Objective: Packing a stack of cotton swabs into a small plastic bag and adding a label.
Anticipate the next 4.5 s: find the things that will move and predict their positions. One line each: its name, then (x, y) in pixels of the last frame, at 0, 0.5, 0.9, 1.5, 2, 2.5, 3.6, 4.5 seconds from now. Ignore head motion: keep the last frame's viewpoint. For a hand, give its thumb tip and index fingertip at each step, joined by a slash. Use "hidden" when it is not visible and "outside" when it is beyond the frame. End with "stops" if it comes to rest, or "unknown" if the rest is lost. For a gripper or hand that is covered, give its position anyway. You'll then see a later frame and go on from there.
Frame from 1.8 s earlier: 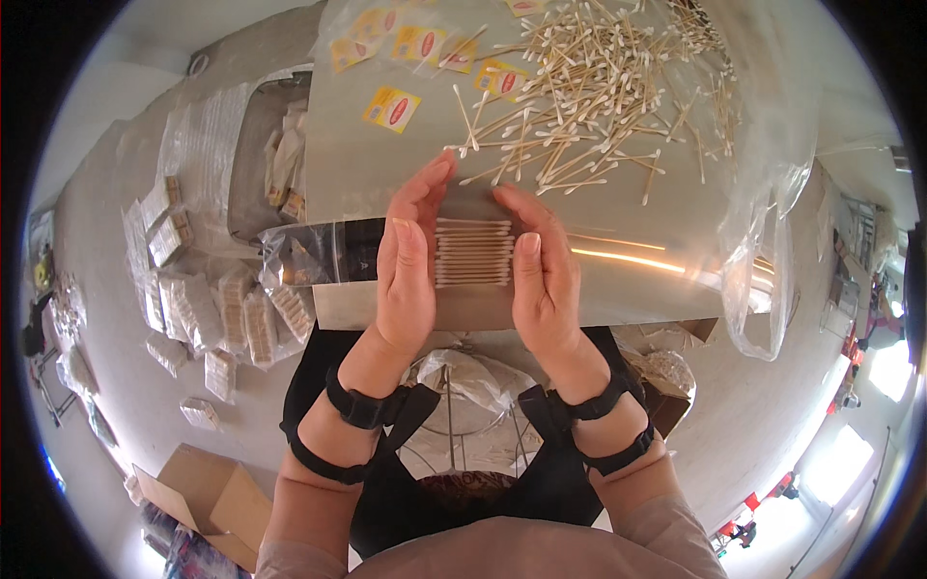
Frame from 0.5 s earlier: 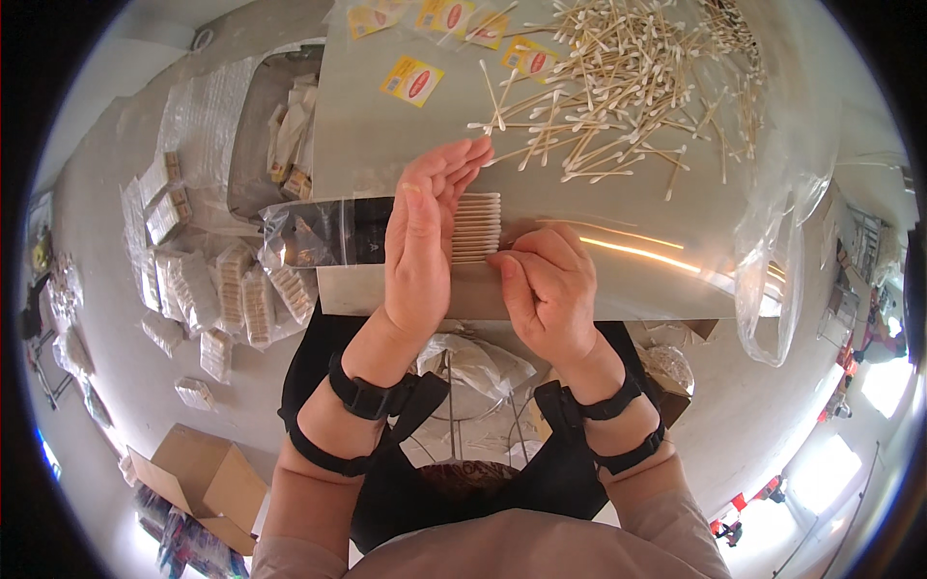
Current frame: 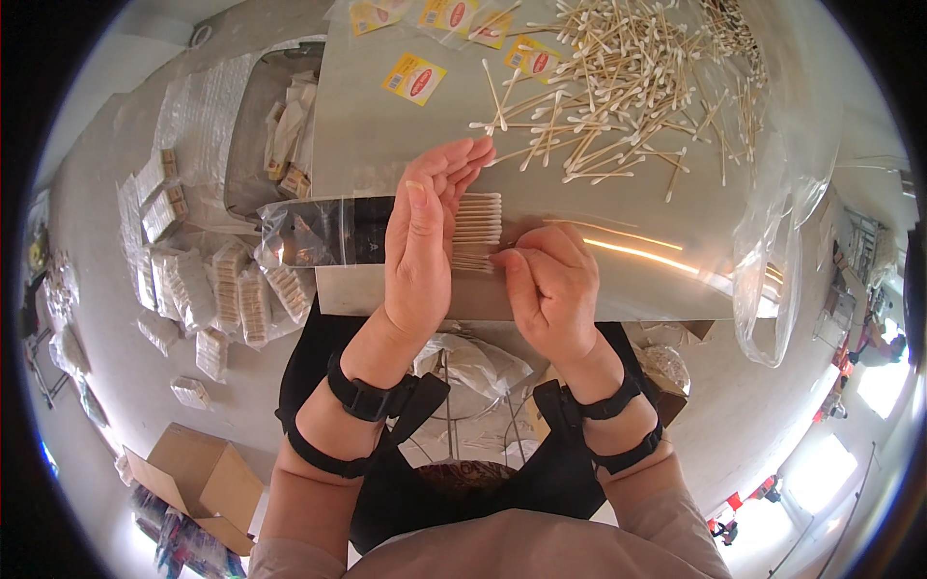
stack of cotton swabs: (471, 232) (472, 232) (470, 233) (472, 232) (472, 234) (472, 235) (459, 239) (425, 225)
right hand: (510, 256)/(507, 255) (513, 247)/(507, 242) (510, 240)/(506, 234) (511, 230)/(506, 227) (511, 218)/(506, 216) (497, 214)/(494, 204) (465, 275)/(491, 197) (424, 255)/(456, 174)

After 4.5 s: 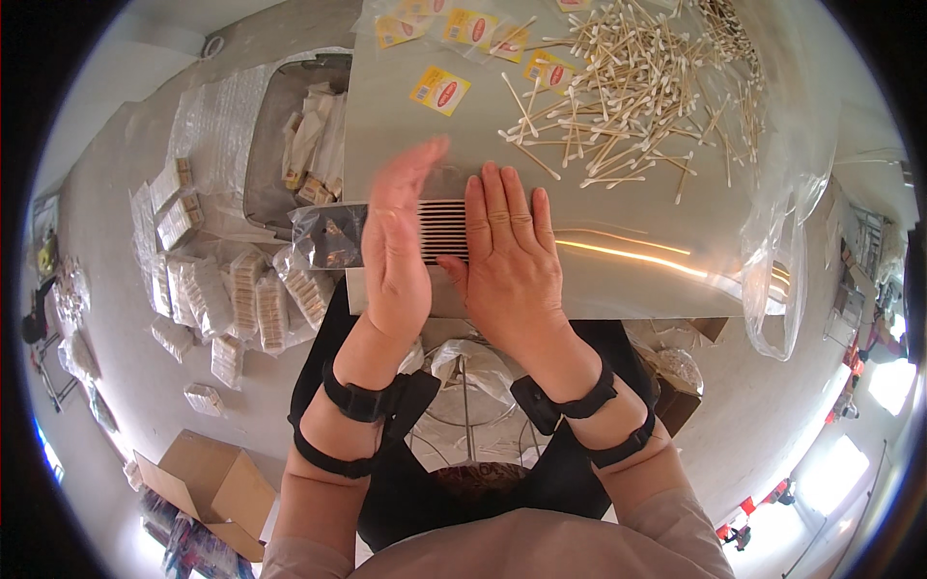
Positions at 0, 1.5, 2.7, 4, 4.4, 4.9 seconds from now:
stack of cotton swabs: (449, 230) (411, 234) (379, 233) (345, 239) stops
small clear plastic bag: (326, 236) (305, 222) hidden hidden hidden hidden
left hand: (380, 207)/(430, 145) (367, 242)/(349, 234) (353, 230)/(321, 158) (250, 228)/(298, 146) (255, 223)/(307, 143) (255, 223)/(312, 142)
right hand: (447, 259)/(478, 181) (438, 264)/(440, 201) (402, 274)/(433, 195) (390, 291)/(433, 206) (388, 277)/(424, 192) (390, 294)/(434, 210)

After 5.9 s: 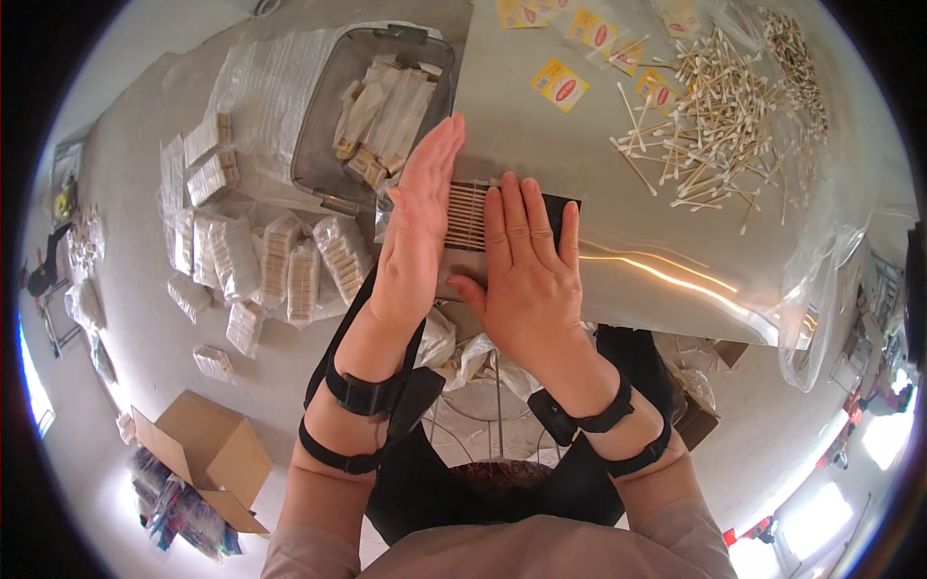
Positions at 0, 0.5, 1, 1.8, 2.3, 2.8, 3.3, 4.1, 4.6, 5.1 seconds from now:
small clear plastic bag: (385, 216) (385, 216) (385, 216) (385, 216) (385, 216) (385, 216) (385, 216) (385, 216) (406, 208) (416, 207)
yellow paper label: (559, 85) (559, 85) (559, 85) (520, 111) (442, 111) (586, 198) (509, 210) (490, 218) stops
left hand: (384, 189)/(446, 118) (392, 188)/(449, 122) (395, 191)/(447, 123) (523, 144)/(512, 100) (456, 111)/(421, 93) (532, 160)/(536, 150) (350, 111)/(405, 98) (331, 137)/(372, 125) (395, 159)/(394, 160) (406, 158)/(404, 165)
right hand: (455, 280)/(493, 196) (459, 276)/(499, 191) (465, 273)/(498, 189) (596, 226)/(621, 178) (600, 222)/(619, 180) (588, 199)/(590, 189) (511, 215)/(532, 200) (501, 219)/(513, 201) stops

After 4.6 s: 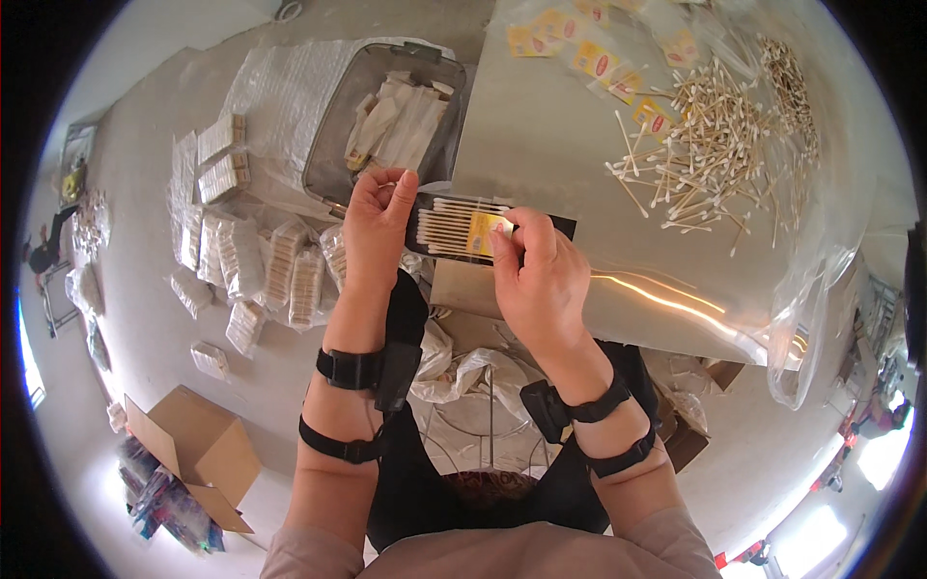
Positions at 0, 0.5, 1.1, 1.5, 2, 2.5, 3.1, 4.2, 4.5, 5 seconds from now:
left hand: (406, 173)/(405, 174) (416, 173)/(414, 180) (415, 173)/(419, 179) (418, 174)/(420, 179) (421, 170)/(416, 179) (430, 172)/(417, 179) (419, 193)/(422, 193) (419, 192)/(435, 204) (418, 191)/(430, 204) (430, 187)/(437, 196)
right hand: (499, 237)/(513, 221) (497, 237)/(510, 221) (506, 233)/(517, 222) (507, 231)/(520, 221) (485, 238)/(500, 226) (478, 278)/(526, 200) (475, 278)/(525, 199) (464, 301)/(522, 225) (460, 301)/(519, 223) unknown

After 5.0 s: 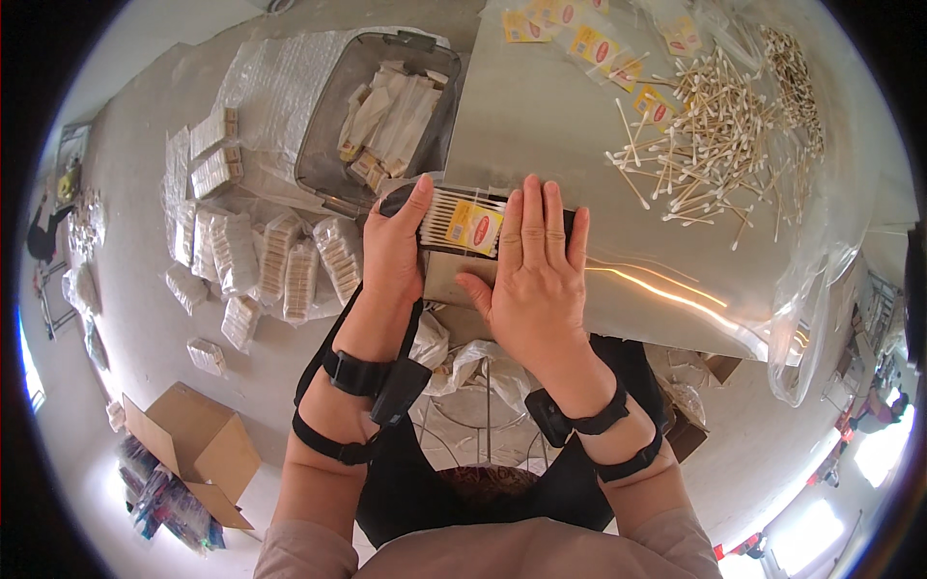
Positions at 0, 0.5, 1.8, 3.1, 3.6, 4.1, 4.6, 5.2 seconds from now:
stack of cotton swabs: (462, 223) (458, 221) hidden hidden (465, 223) (465, 223) (467, 222) (482, 219)
left hand: (422, 177)/(430, 187) (419, 182)/(428, 187) (417, 221)/(418, 189) (425, 175)/(431, 183) (433, 186)/(426, 177) (420, 182)/(422, 180) (423, 182)/(425, 182) (413, 209)/(423, 193)

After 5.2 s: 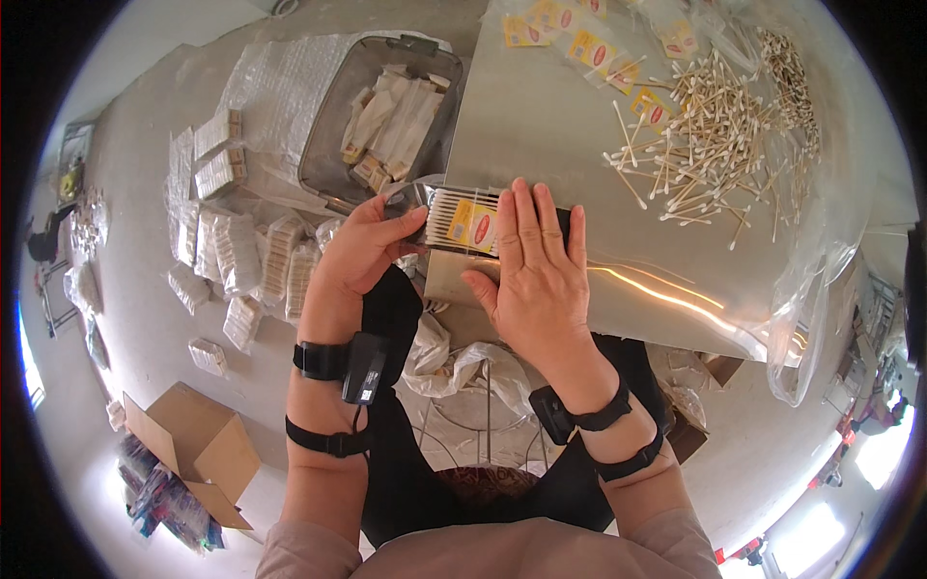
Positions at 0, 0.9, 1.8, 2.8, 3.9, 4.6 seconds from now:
stack of cotton swabs: (482, 220) (505, 216) (470, 221) hidden (493, 223) (493, 223)
yellow paper label: (474, 226) hidden (471, 223) hidden (447, 219) (447, 219)
small bunch of loose cotton swabs: hidden hidden hidden (659, 167) (635, 206) (615, 212)
left hand: (415, 210)/(425, 195) (506, 236)/(510, 158) (377, 182)/(422, 125) (523, 189)/(528, 142) (579, 222)/(575, 212) (556, 215)/(559, 206)

